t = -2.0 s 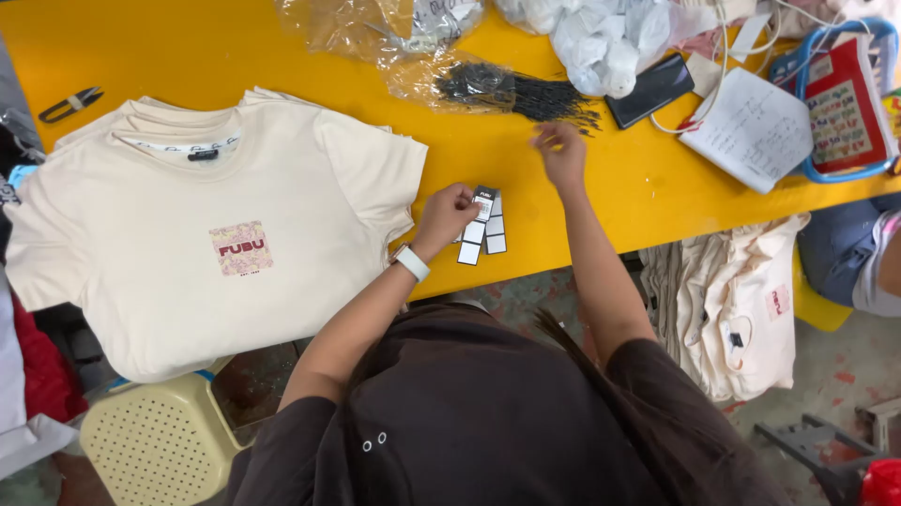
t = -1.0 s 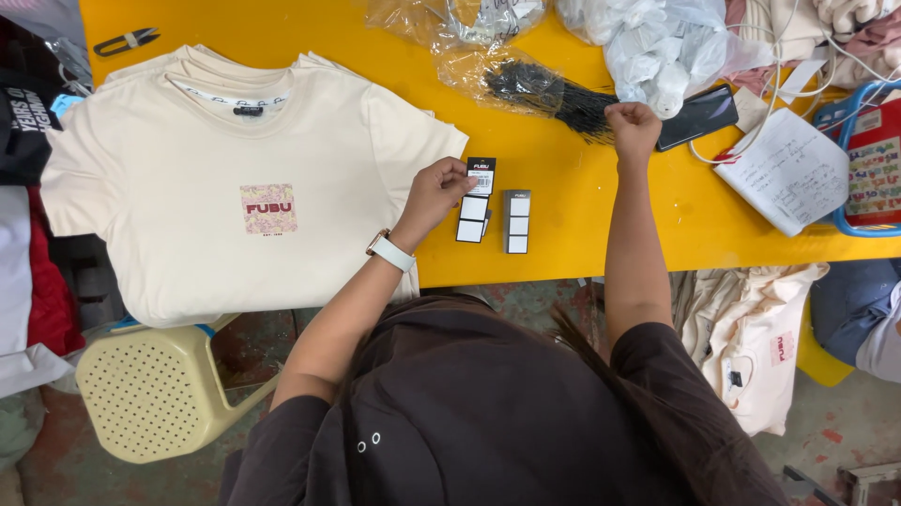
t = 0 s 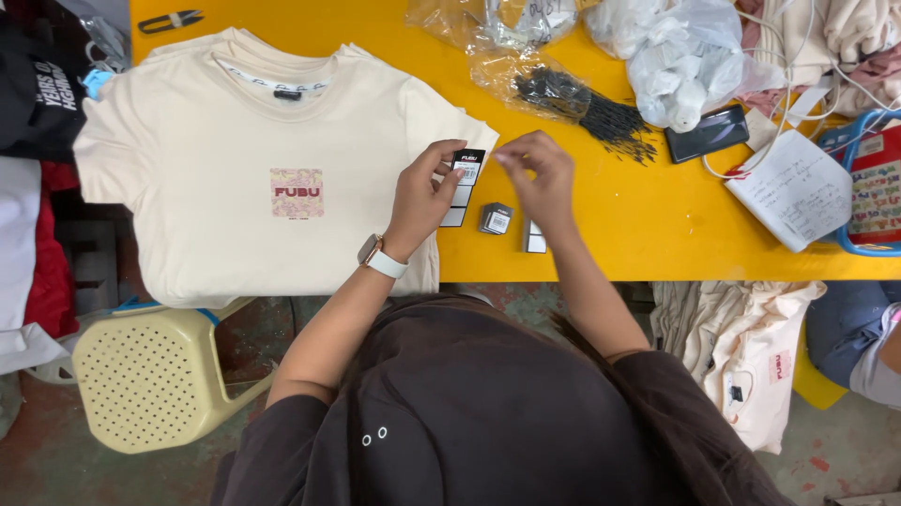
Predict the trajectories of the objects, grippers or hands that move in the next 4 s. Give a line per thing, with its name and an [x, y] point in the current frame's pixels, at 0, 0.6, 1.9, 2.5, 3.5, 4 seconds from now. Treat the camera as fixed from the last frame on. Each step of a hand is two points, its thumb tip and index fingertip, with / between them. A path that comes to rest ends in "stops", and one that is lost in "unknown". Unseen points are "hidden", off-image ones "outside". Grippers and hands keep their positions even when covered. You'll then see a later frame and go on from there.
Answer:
black and white hang tags: [462, 186] [351, 174] [308, 174] [308, 174] [328, 165] [314, 152]
thin black tag string: [496, 153] [335, 164] [315, 116] [302, 104] [292, 108] [280, 101]
left hand: [457, 171]/[464, 143] [336, 180]/[332, 148] [281, 123]/[292, 116] [296, 105]/[299, 110] [361, 178]/[358, 183] [305, 127]/[305, 124]
right hand: [495, 155]/[496, 150] [353, 167]/[349, 166] [330, 114]/[323, 106] [317, 111]/[315, 92] [302, 115]/[297, 91] [270, 84]/[271, 79]

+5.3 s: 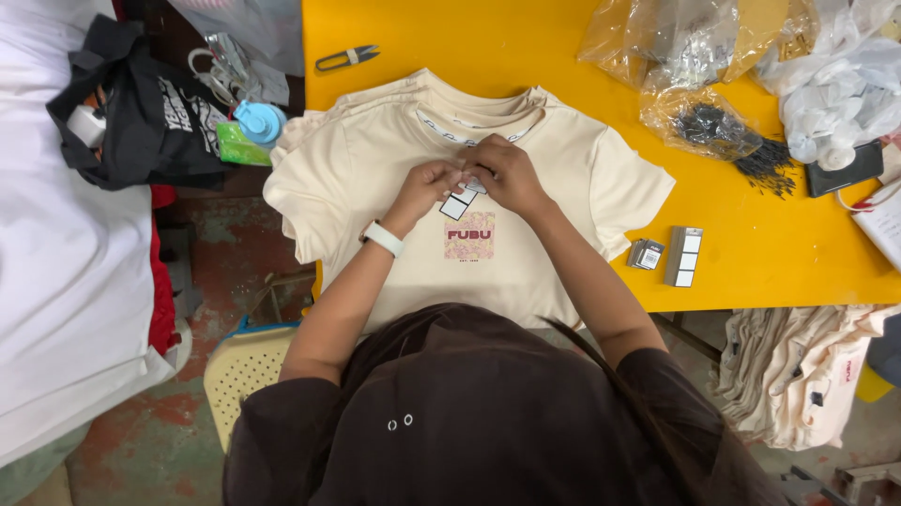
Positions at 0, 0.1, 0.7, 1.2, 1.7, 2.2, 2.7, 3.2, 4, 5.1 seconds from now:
black and white hang tags: hidden hidden hidden [649, 242] [642, 273] [653, 261] [686, 264] [662, 255] hidden [450, 267]
cream FUBU T-shirt: [465, 225] [465, 225] [459, 254] [460, 265] stops
thin black tag string: hidden hidden hidden hidden hidden hidden hidden [766, 180] [788, 232] [476, 250]
left hand: [462, 173]/[465, 176] [430, 158]/[432, 139] [394, 223]/[395, 224] [552, 288]/[555, 284] [646, 270]/[641, 261] [657, 256]/[651, 253] [697, 242]/[695, 230] [673, 234]/[670, 221] [746, 268]/[750, 273] [453, 234]/[450, 218]
right hand: [466, 167]/[463, 165] [511, 135]/[514, 122] [655, 237]/[665, 229] [646, 247]/[656, 242] [665, 257]/[665, 252] [690, 233]/[699, 225] [751, 205]/[750, 201] [759, 178]/[763, 179] [793, 234]/[786, 233] [481, 251]/[481, 244]

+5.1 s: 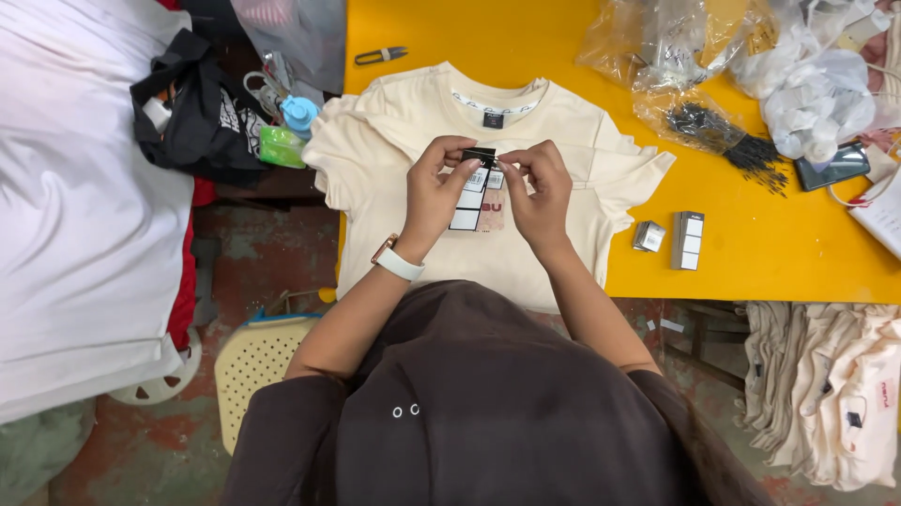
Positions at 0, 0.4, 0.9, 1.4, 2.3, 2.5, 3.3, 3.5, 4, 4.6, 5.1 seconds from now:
black and white hang tags: [472, 190] [471, 184] [480, 194] [472, 174] [480, 163] [479, 161] [445, 182] [451, 171] [480, 193] [488, 197] [488, 197]
thin black tag string: [497, 159] [492, 153] [498, 155] [496, 136] [489, 139] [486, 138] [504, 243] [522, 240] [509, 134] stops
left hand: [476, 158]/[473, 141] [475, 152]/[474, 140] [483, 154]/[481, 142] [469, 146]/[472, 128] [472, 150]/[477, 134] [469, 149]/[477, 136] [493, 197]/[491, 201] [498, 192]/[491, 196] [480, 166]/[476, 155] [488, 129]/[481, 136] [486, 131]/[483, 133]
right hand: [501, 159]/[501, 153] [495, 153]/[494, 151] [503, 149]/[502, 147] [504, 132]/[504, 138] [496, 141]/[496, 146] [494, 141]/[494, 146] [492, 190]/[491, 185] [494, 190]/[491, 179] [525, 116]/[525, 116] [511, 143]/[512, 131] [511, 141]/[513, 132]

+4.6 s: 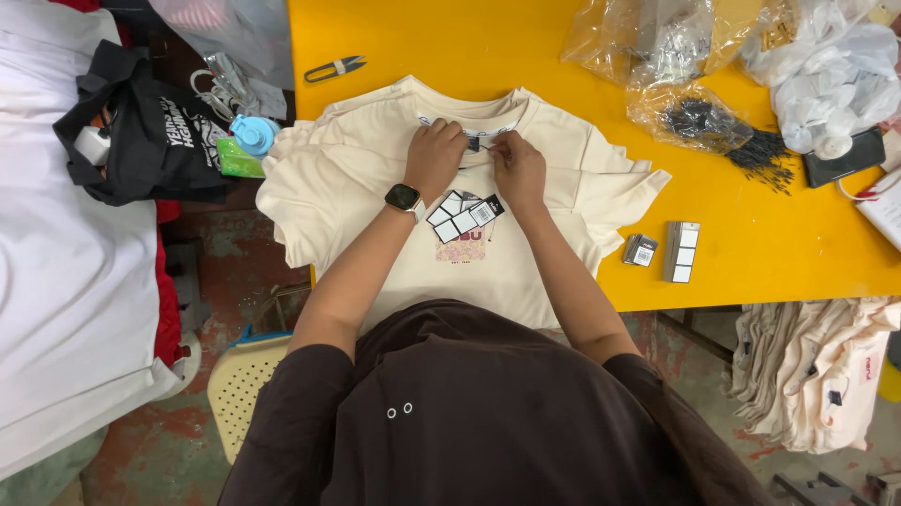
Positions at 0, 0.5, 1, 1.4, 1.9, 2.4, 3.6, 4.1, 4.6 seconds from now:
black and white hang tags: [472, 218] [472, 218] [472, 218] [457, 208] [452, 202] hidden [458, 199] stops
thin black tag string: [490, 145] [489, 143] [487, 141] [490, 160] [486, 158] [482, 157] [452, 157] stops
left hand: [467, 139]/[461, 147] [465, 142]/[463, 145] [468, 145]/[468, 143] [501, 216]/[502, 218] [506, 203]/[511, 205] [494, 198]/[500, 197] [444, 150]/[449, 150] stops
right hand: [494, 154]/[495, 142] [494, 153]/[496, 144] [492, 151]/[492, 128] [482, 159]/[492, 131] [445, 137]/[448, 133] [452, 128]/[445, 120] [452, 151]/[449, 130] [449, 151]/[450, 142] [442, 153]/[444, 146]

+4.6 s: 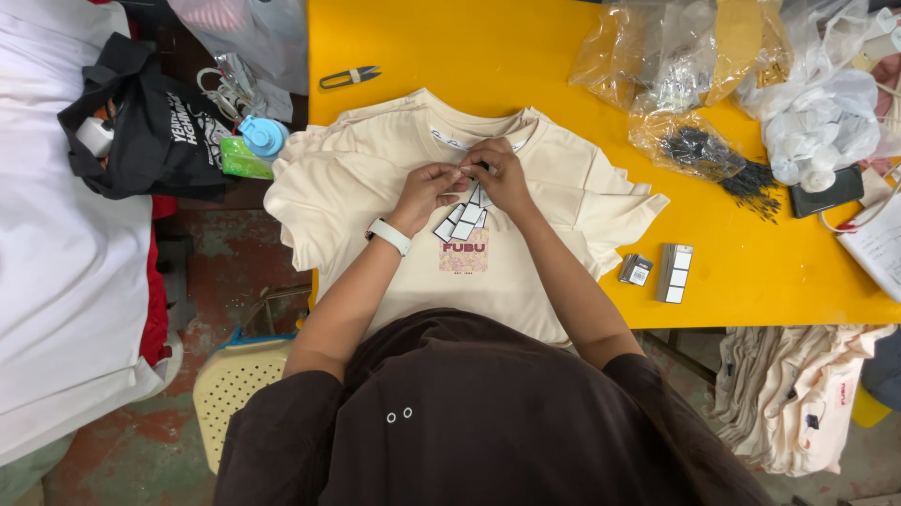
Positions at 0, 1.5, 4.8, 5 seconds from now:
black and white hang tags: [472, 211] [483, 227] stops
black and white hang tags: hidden [640, 270] [696, 268] [665, 278]
left hand: [459, 173]/[462, 172] [610, 310]/[612, 301] [683, 273]/[696, 270] [648, 277]/[662, 273]
right hand: [459, 169]/[461, 163] [640, 263]/[645, 258] [704, 171]/[696, 165] [670, 241]/[666, 242]

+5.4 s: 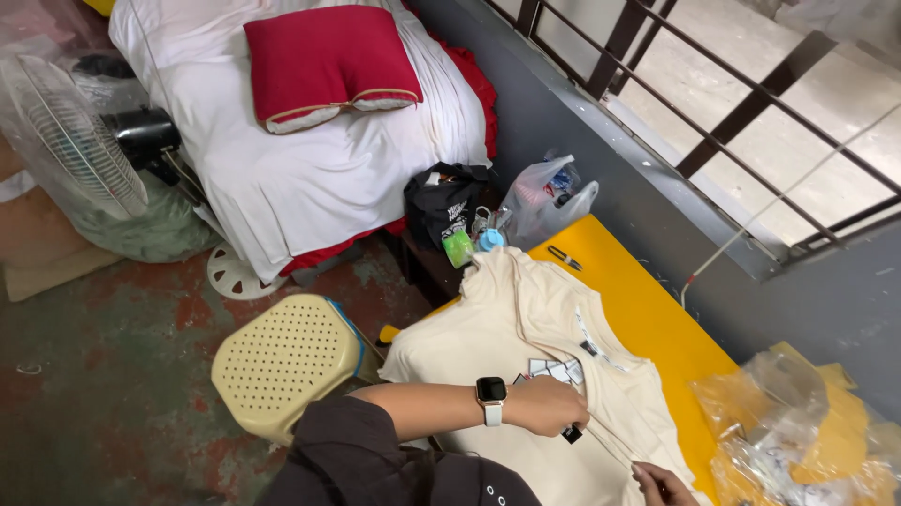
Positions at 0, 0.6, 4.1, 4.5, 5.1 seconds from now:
black and white hang tags: [572, 432] [531, 349] [536, 367] [562, 333] [556, 347]
thin black tag string: [619, 455] [569, 362] hidden hidden [633, 334]
left hand: [557, 412]/[571, 430] [515, 336]/[534, 349] [532, 361]/[539, 363] [565, 328]/[576, 329] [566, 335]/[576, 334]
right hand: [637, 465]/[639, 461] [607, 373]/[607, 367] unknown

